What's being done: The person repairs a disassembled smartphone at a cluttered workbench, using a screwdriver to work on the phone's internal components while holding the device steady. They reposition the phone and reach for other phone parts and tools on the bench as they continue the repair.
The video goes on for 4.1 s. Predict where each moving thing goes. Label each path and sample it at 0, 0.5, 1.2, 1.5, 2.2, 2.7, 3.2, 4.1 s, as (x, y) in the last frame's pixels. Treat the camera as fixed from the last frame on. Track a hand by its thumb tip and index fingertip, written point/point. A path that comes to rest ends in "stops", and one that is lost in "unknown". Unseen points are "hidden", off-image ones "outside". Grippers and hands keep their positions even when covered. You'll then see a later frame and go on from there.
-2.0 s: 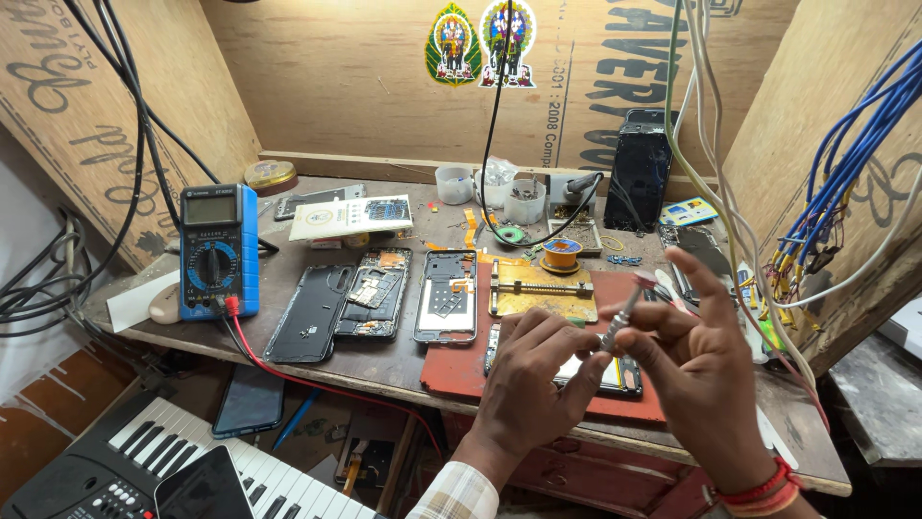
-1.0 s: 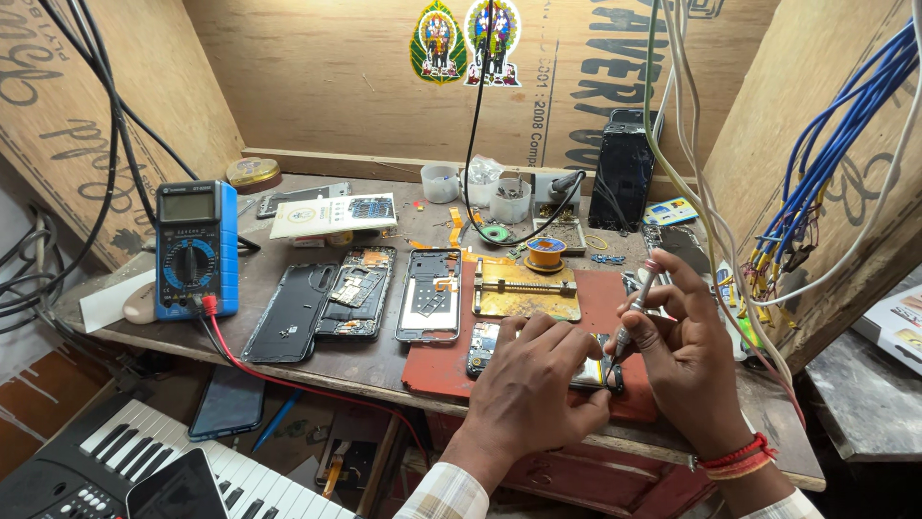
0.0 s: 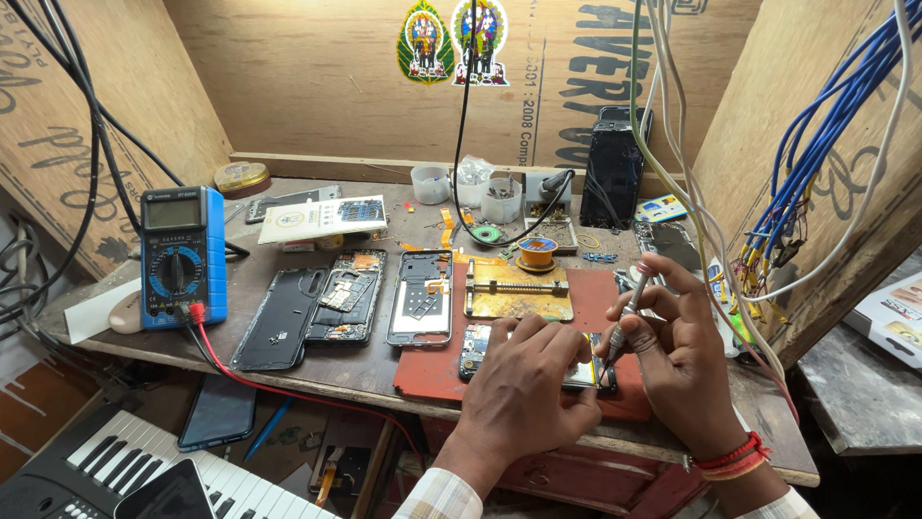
left hand: (588, 394)/(579, 359) (572, 389)/(575, 356) stops
right hand: (627, 319)/(646, 259) (630, 319)/(649, 259) (630, 321)/(649, 262) (626, 322)/(646, 263) (613, 335)/(639, 267) (612, 338)/(640, 268) (625, 340)/(641, 269) (613, 352)/(639, 277)

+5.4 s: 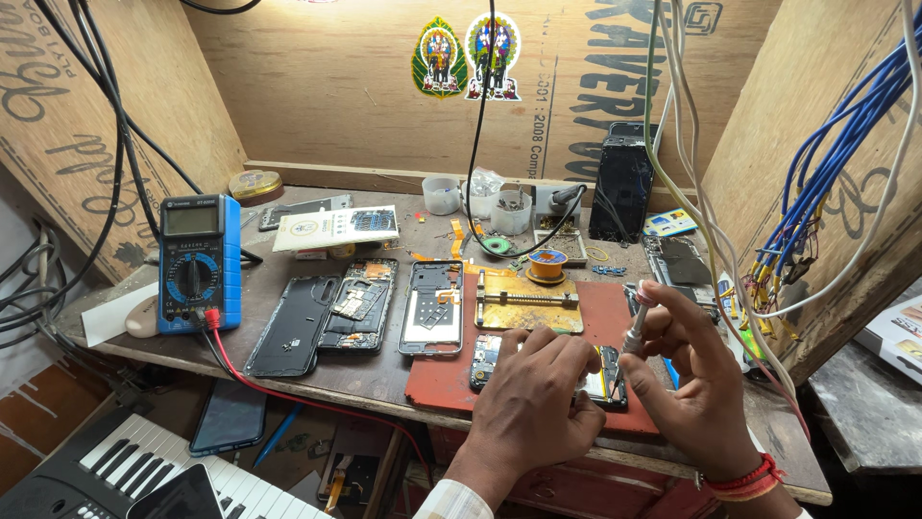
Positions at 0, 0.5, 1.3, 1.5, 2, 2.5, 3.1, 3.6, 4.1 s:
right hand: (622, 364)/(647, 288) (627, 366)/(646, 286) (642, 370)/(645, 284) (637, 368)/(642, 282) (620, 363)/(643, 281) (611, 365)/(640, 280) (607, 366)/(638, 282) (623, 364)/(644, 283) (608, 368)/(642, 284)

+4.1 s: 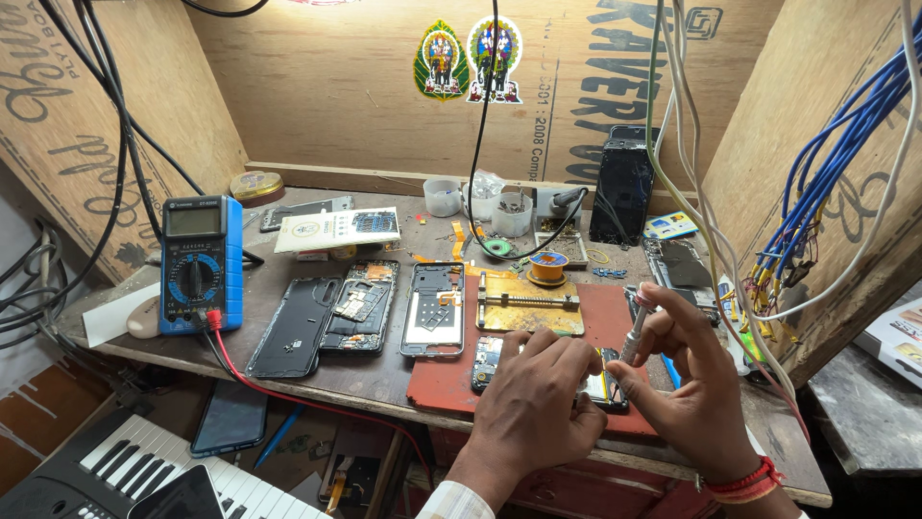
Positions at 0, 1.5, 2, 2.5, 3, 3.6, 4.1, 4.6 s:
right hand: (612, 373)/(645, 290) (615, 374)/(644, 291) (611, 370)/(641, 291) (613, 373)/(637, 297) (628, 358)/(665, 293) (619, 365)/(648, 296) (621, 364)/(656, 298) (611, 338)/(661, 292)

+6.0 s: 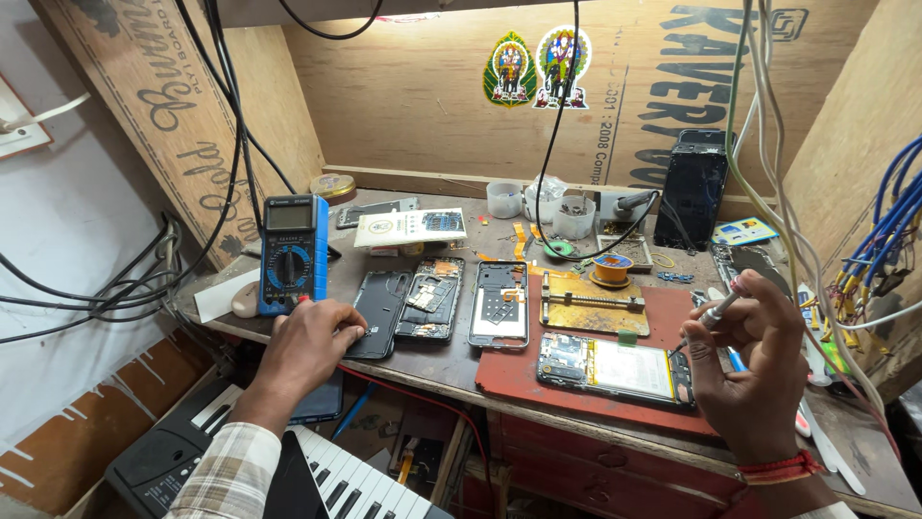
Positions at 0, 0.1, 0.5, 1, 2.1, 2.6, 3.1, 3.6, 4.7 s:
left hand: (359, 330)/(360, 328) (362, 327)/(360, 328) (371, 327)/(366, 328) (377, 321)/(368, 326) (378, 327)/(373, 331) (377, 325)/(369, 330) (364, 315)/(359, 317) (374, 325)/(368, 330) (375, 328)/(370, 332)

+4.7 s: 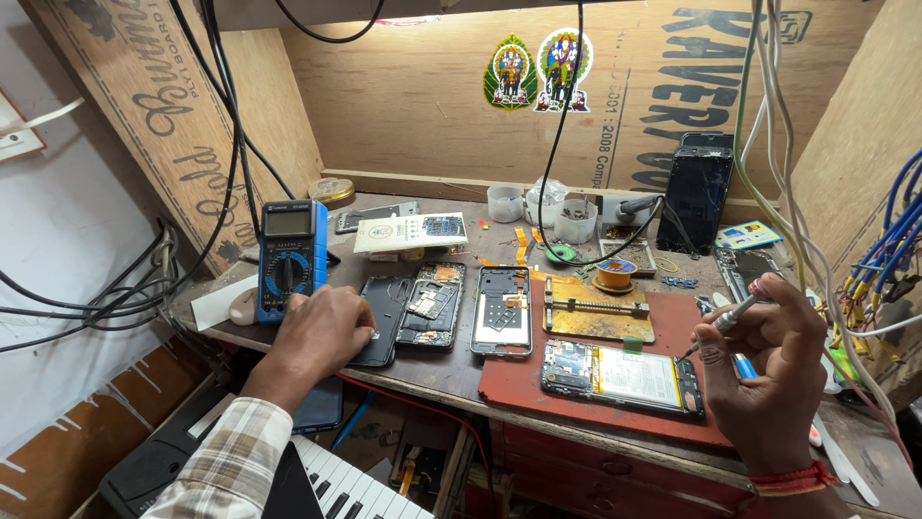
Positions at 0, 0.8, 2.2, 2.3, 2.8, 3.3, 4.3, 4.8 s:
silver precision screwdriver: (723, 321) (749, 316) (760, 322) (760, 322) (761, 322) (760, 322) (724, 322) (723, 321)
left hand: (370, 334)/(366, 338) (398, 309)/(389, 316) (674, 359)/(669, 349) (676, 360)/(669, 349) (674, 362)/(668, 349) stops
right hand: (699, 329)/(768, 279) (727, 320)/(804, 282) (738, 323)/(820, 284) (738, 323)/(820, 284) (737, 324)/(820, 285) (738, 323)/(820, 285) (711, 326)/(765, 280) (709, 327)/(762, 281)

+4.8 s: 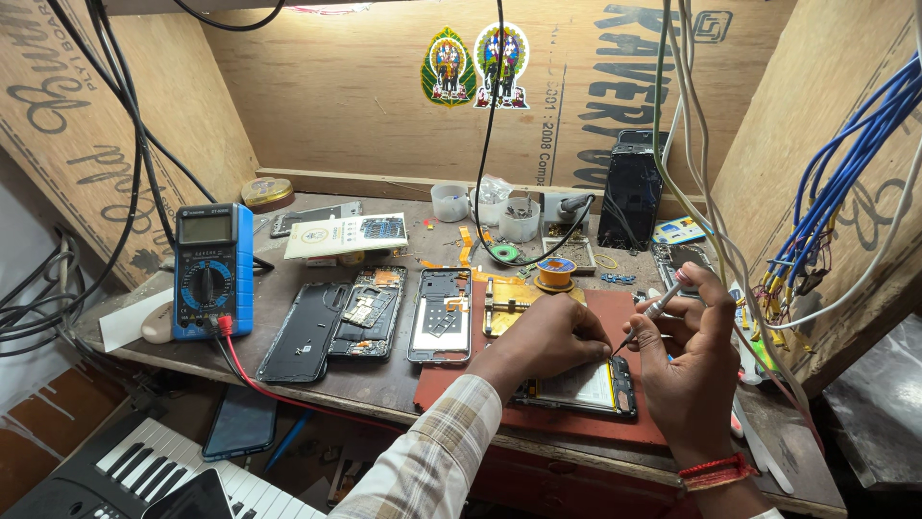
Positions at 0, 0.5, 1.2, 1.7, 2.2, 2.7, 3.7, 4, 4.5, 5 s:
silver precision screwdriver: (651, 311) (639, 306) stops
left hand: (604, 354)/(606, 345) (604, 354)/(604, 345) (495, 319)/(493, 322) (493, 331)/(489, 326) (482, 322)/(482, 323) stops
right hand: (639, 318)/(686, 269) (632, 320)/(670, 257) (617, 320)/(651, 259) (632, 318)/(656, 260) (631, 321)/(657, 257) (630, 323)/(653, 255) (622, 324)/(647, 260) stops

